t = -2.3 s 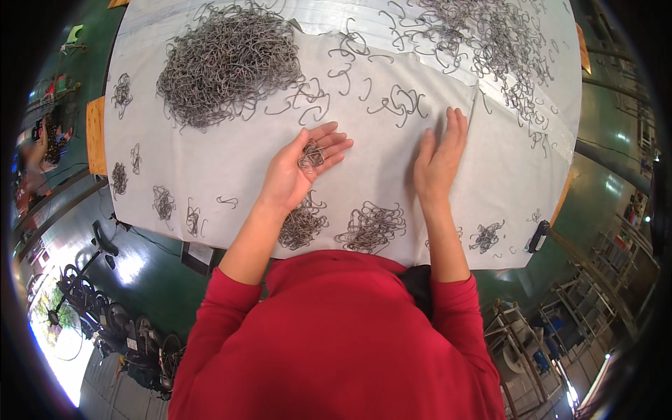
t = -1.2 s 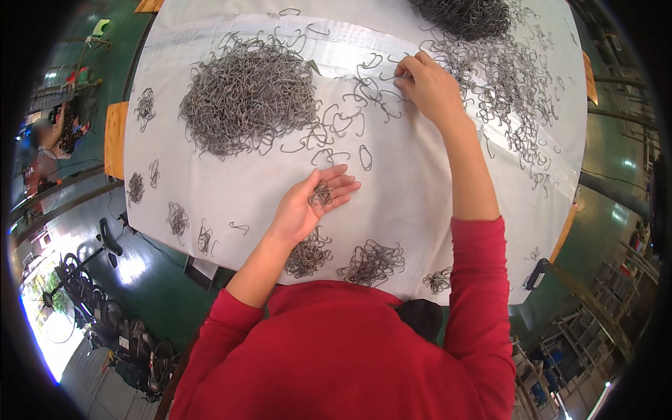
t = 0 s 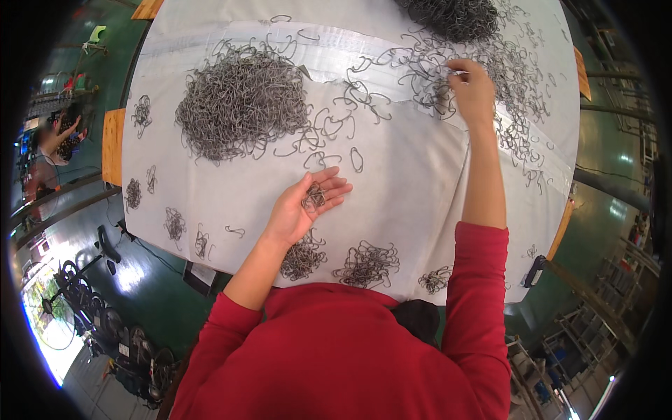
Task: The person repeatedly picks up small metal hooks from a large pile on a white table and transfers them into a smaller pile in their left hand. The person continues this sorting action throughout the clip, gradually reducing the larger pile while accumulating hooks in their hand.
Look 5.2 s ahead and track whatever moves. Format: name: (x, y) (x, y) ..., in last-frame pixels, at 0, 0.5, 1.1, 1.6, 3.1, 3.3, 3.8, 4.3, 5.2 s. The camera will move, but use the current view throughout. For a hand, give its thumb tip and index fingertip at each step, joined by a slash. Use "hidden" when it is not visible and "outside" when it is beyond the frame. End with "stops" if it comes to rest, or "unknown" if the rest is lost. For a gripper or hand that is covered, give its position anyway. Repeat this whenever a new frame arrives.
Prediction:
handful of small metal hooks: (314, 195) (312, 196) (315, 196) (315, 196) (319, 210) (327, 208) (326, 205) (329, 205) (332, 208)
loose cluster of metal hooks: (441, 89) (418, 102) (415, 132) (423, 142) (423, 142) (411, 144) (367, 162) stops
left hand: (308, 173)/(336, 171) (306, 174)/(335, 173) (308, 174)/(337, 173) (307, 173)/(336, 172) (320, 187)/(330, 202) (324, 184)/(340, 195) (325, 183)/(348, 189) (327, 182)/(352, 187) (330, 184)/(355, 189)
right hand: (449, 78)/(449, 67) (394, 123)/(400, 101) (377, 162)/(390, 126) (443, 63)/(448, 66) (442, 148)/(440, 135) (426, 165)/(422, 153) (438, 141)/(430, 126) (432, 168)/(423, 150) (406, 113)/(401, 104)

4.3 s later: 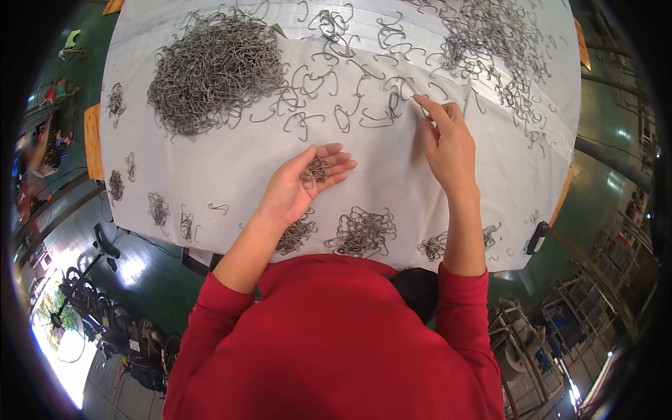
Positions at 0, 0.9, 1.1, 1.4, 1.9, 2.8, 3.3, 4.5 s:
handful of small metal hooks: (315, 170) (319, 174) (319, 173) (306, 176) (294, 175) (293, 172) (296, 178) (293, 178)
loose cluster of metal hooks: (386, 105) (386, 105) (386, 105) (386, 105) (386, 105) (386, 105) (386, 105) (352, 102)
left hand: (310, 145)/(339, 149) (314, 147)/(342, 151) (315, 147)/(344, 151) (300, 152)/(329, 154) (286, 151)/(314, 151) (286, 149)/(315, 149) (290, 153)/(319, 153) (287, 154)/(317, 155)
right hand: (426, 124)/(415, 105) (394, 66)/(388, 56) (407, 113)/(403, 107) (390, 133)/(390, 128) (400, 150)/(404, 156) (420, 130)/(422, 125) (345, 98)/(355, 52) (333, 109)/(350, 64)

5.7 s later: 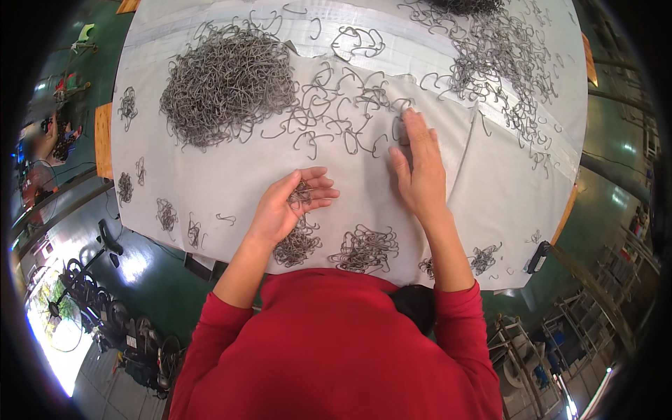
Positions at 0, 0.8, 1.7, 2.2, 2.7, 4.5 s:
handful of small metal hooks: (300, 193) (304, 194) (276, 196) (256, 196) stops
left hand: (295, 171)/(322, 172) (299, 170)/(328, 172) (268, 173)/(296, 171) (244, 177)/(268, 173) stops
right hand: (396, 147)/(414, 113) (388, 172)/(419, 134) (330, 170)/(351, 117) (324, 77)/(347, 27) (408, 95)/(440, 66) (441, 145)/(449, 135)

